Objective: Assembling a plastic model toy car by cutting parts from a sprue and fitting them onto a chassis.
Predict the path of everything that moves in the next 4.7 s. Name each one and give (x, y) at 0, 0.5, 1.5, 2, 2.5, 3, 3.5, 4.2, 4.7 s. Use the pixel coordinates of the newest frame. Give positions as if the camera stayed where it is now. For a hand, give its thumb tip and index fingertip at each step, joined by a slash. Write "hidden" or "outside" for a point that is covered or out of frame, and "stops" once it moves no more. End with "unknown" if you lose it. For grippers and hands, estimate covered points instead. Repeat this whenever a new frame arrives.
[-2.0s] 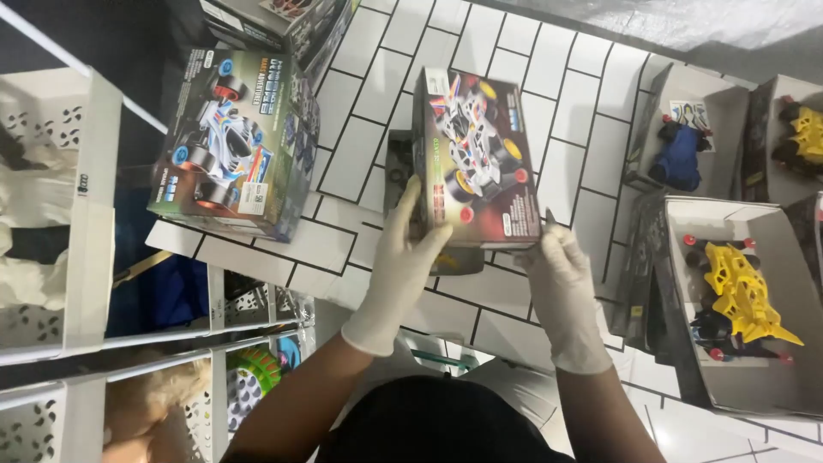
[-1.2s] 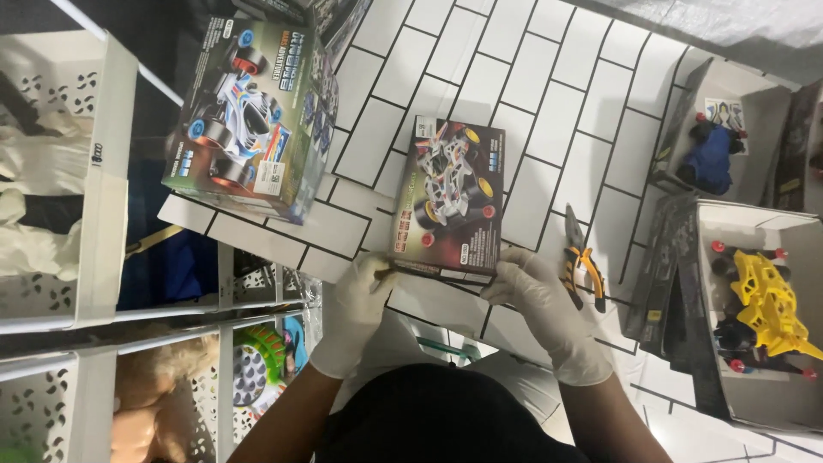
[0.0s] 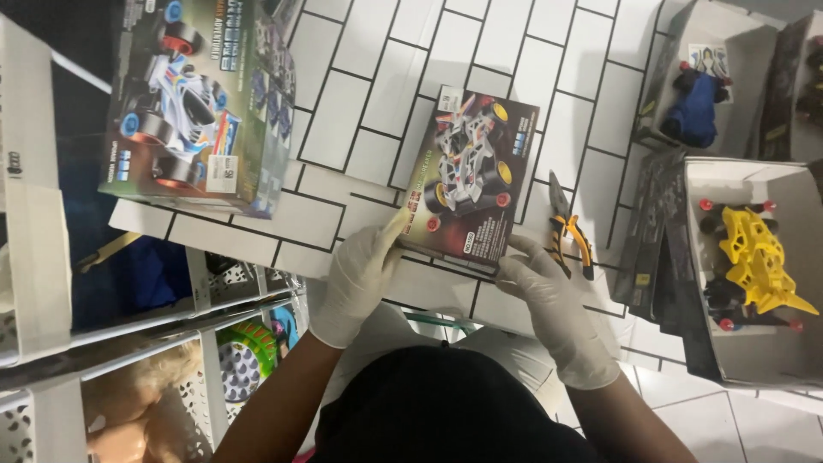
left hand: (394, 245)/(403, 216) (419, 258)/(425, 230) (460, 258)/(471, 223) (448, 260)/(474, 224) (462, 256)/(490, 218) (461, 255)/(484, 218) (469, 259)/(492, 213) (477, 254)/(517, 211) (479, 265)/(481, 199)
right hand: (492, 261)/(501, 236) (529, 257)/(536, 234) (520, 259)/(521, 248) (514, 265)/(527, 230) (518, 256)/(527, 241) (519, 277)/(559, 222) (521, 247)/(558, 215) (513, 253)/(531, 226) (509, 246)/(535, 208)

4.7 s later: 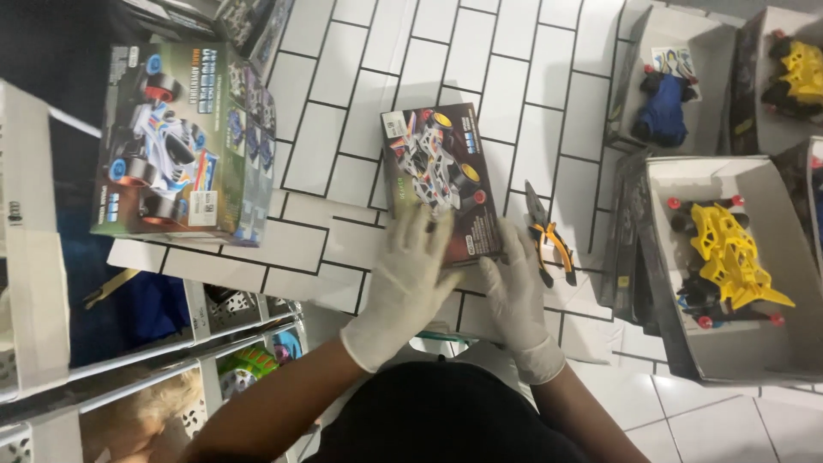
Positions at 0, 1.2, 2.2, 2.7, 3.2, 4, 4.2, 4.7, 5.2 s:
maroon toy car box lid: (441, 184) (150, 118) (126, 127) stops
open grey cardboard tray: (730, 268) (730, 268) (730, 268) (732, 300) (678, 282) (449, 224) (449, 225) (457, 229) (449, 245)
yellow toy car body: (729, 257) (729, 257) (729, 257) (724, 285) (654, 258) (447, 210) (447, 211) (457, 217) (451, 224)
small red guide roller: hidden hidden hidden hidden hidden (465, 166) (466, 167) (482, 176) hidden
small red guide roller: hidden hidden hidden hidden hidden (417, 169) (417, 173) (432, 175) (426, 193)
left hand: (457, 276)/(451, 212) (57, 220)/(46, 191) (254, 253)/(225, 227) (661, 293)/(635, 298) (598, 236)/(617, 208) (422, 207)/(396, 176) (407, 220)/(384, 182) (407, 218)/(402, 212) (465, 269)/(456, 233)
right hand: (483, 256)/(504, 217) (244, 237)/(232, 181) (353, 275)/(343, 245) (811, 370)/outside outside (577, 271)/(584, 250) (586, 269)/(591, 248) (500, 256)/(516, 241) (476, 201)/(487, 196)

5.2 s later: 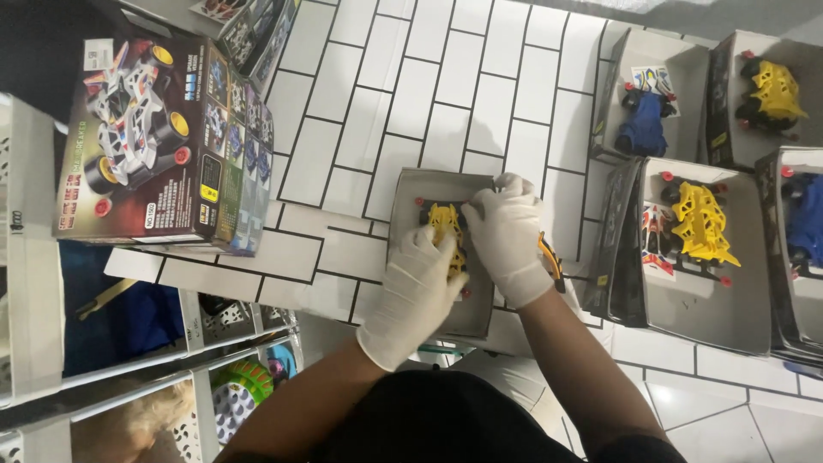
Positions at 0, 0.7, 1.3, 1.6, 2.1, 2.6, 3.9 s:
yellow toy car body: (445, 234) (442, 252) (440, 253) (439, 257) (444, 270) (444, 271) (444, 247)
small red guide roller: (419, 202) (415, 216) (413, 216) (413, 218) hidden hidden (458, 211)
left hand: (458, 274)/(448, 240) (449, 289)/(452, 267) (447, 293)/(451, 270) (445, 296)/(450, 274) (442, 299)/(448, 280) (442, 300)/(447, 281) (452, 282)/(447, 261)
right hand: (468, 210)/(479, 205) (474, 212)/(474, 200) (464, 224)/(464, 209) (428, 220)/(431, 211) (417, 220)/(420, 207) (416, 226)/(422, 210) (450, 276)/(470, 222)

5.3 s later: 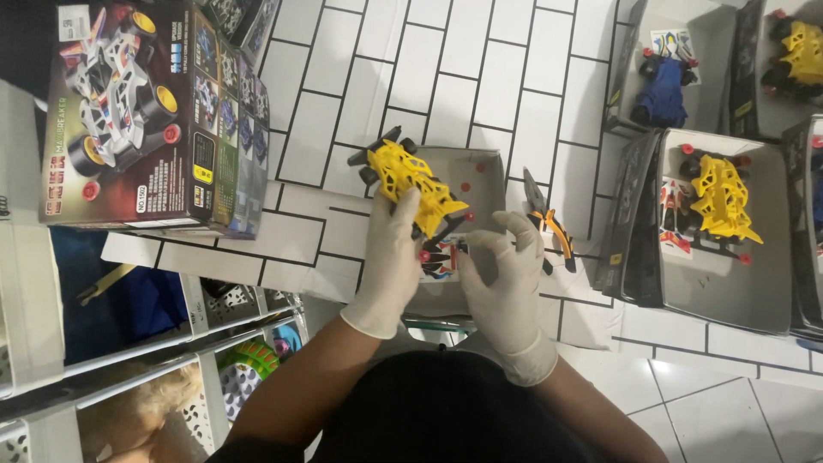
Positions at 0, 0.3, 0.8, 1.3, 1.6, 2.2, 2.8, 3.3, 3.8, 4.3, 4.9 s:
yellow toy car body: (415, 186) (423, 193) (423, 197) (403, 187) (417, 187) (418, 191) (417, 197) (426, 202) (435, 211) (426, 202) (427, 213)
left hand: (423, 180)/(405, 166) (441, 189)/(416, 172) (446, 205)/(419, 179) (427, 190)/(396, 165) (447, 195)/(411, 164) (444, 191)/(421, 168) (439, 193)/(421, 181) (461, 218)/(440, 196) (458, 232)/(447, 214) (464, 216)/(439, 198) (451, 225)/(426, 195)
right hand: (466, 250)/(475, 242) (463, 243)/(472, 233) (462, 246)/(467, 241) (461, 245)/(466, 219) (436, 256)/(445, 258) (440, 258)/(450, 252) (434, 258)/(457, 208) (437, 256)/(456, 230) (439, 272)/(454, 261) (441, 273)/(455, 236) (441, 261)/(447, 249)

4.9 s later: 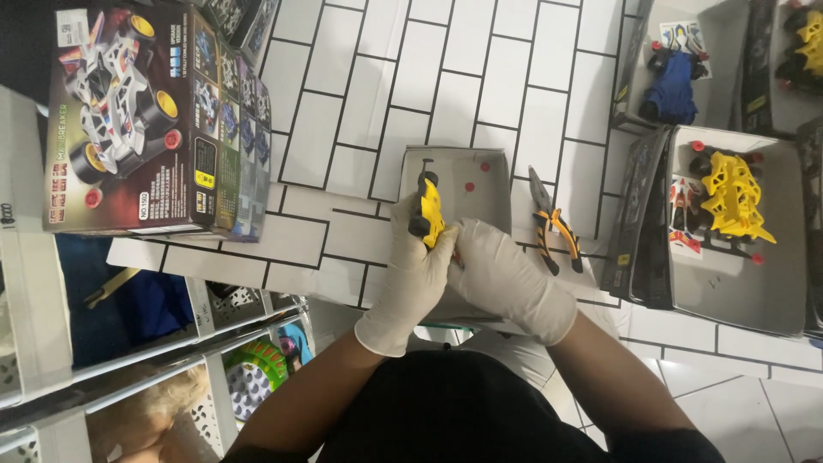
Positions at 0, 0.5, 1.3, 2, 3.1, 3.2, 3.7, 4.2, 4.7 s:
yellow toy car body: (432, 216) (431, 208) (468, 255) stops
black toy car chassis: hidden hidden (453, 252) (441, 250) (433, 267) stops
black toy wheel with axle: hidden hidden hidden (510, 218) (496, 221) (497, 218) (496, 204) (477, 192) (486, 185)
left hand: (457, 227)/(431, 197) (449, 197)/(436, 183) (454, 225)/(450, 214) (438, 234)/(422, 187) (480, 215)/(483, 205) (478, 220)/(481, 207) (486, 208)/(483, 192) (456, 185)/(458, 167) (468, 197)/(472, 180)
right hand: (446, 263)/(453, 251) (437, 264)/(451, 211) (465, 226)/(465, 200) (511, 221)/(486, 209) (474, 220)/(465, 208) (478, 220)/(467, 208) (485, 205)/(474, 200) (476, 190)/(466, 182) (479, 188)/(478, 172)

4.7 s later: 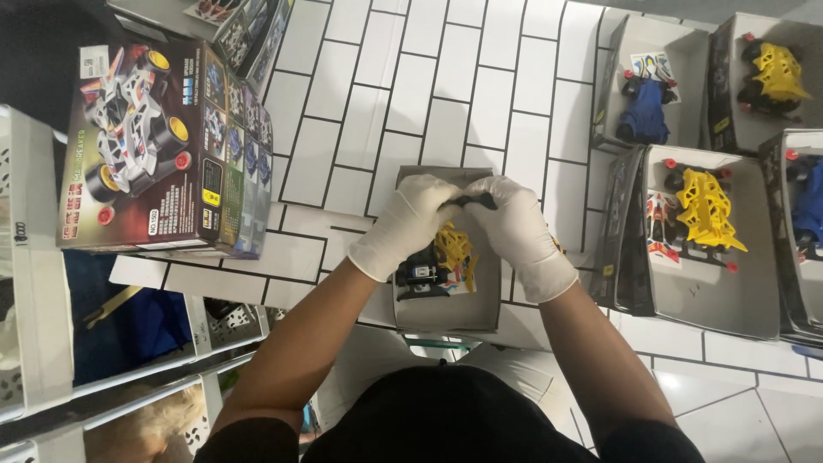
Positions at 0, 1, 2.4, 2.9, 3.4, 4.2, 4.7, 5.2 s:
left hand: (460, 212)/(463, 195) (471, 204)/(467, 209) (469, 212)/(482, 192) (459, 202)/(465, 174) (406, 213)/(391, 175) (451, 246)/(452, 216) (445, 251)/(442, 222) (445, 254)/(438, 226)
right hand: (470, 204)/(468, 189) (500, 186)/(492, 200) (464, 204)/(470, 194) (482, 199)/(479, 188) (439, 216)/(435, 205) (444, 226)/(438, 209) (439, 229)/(429, 213) (436, 232)/(428, 216)

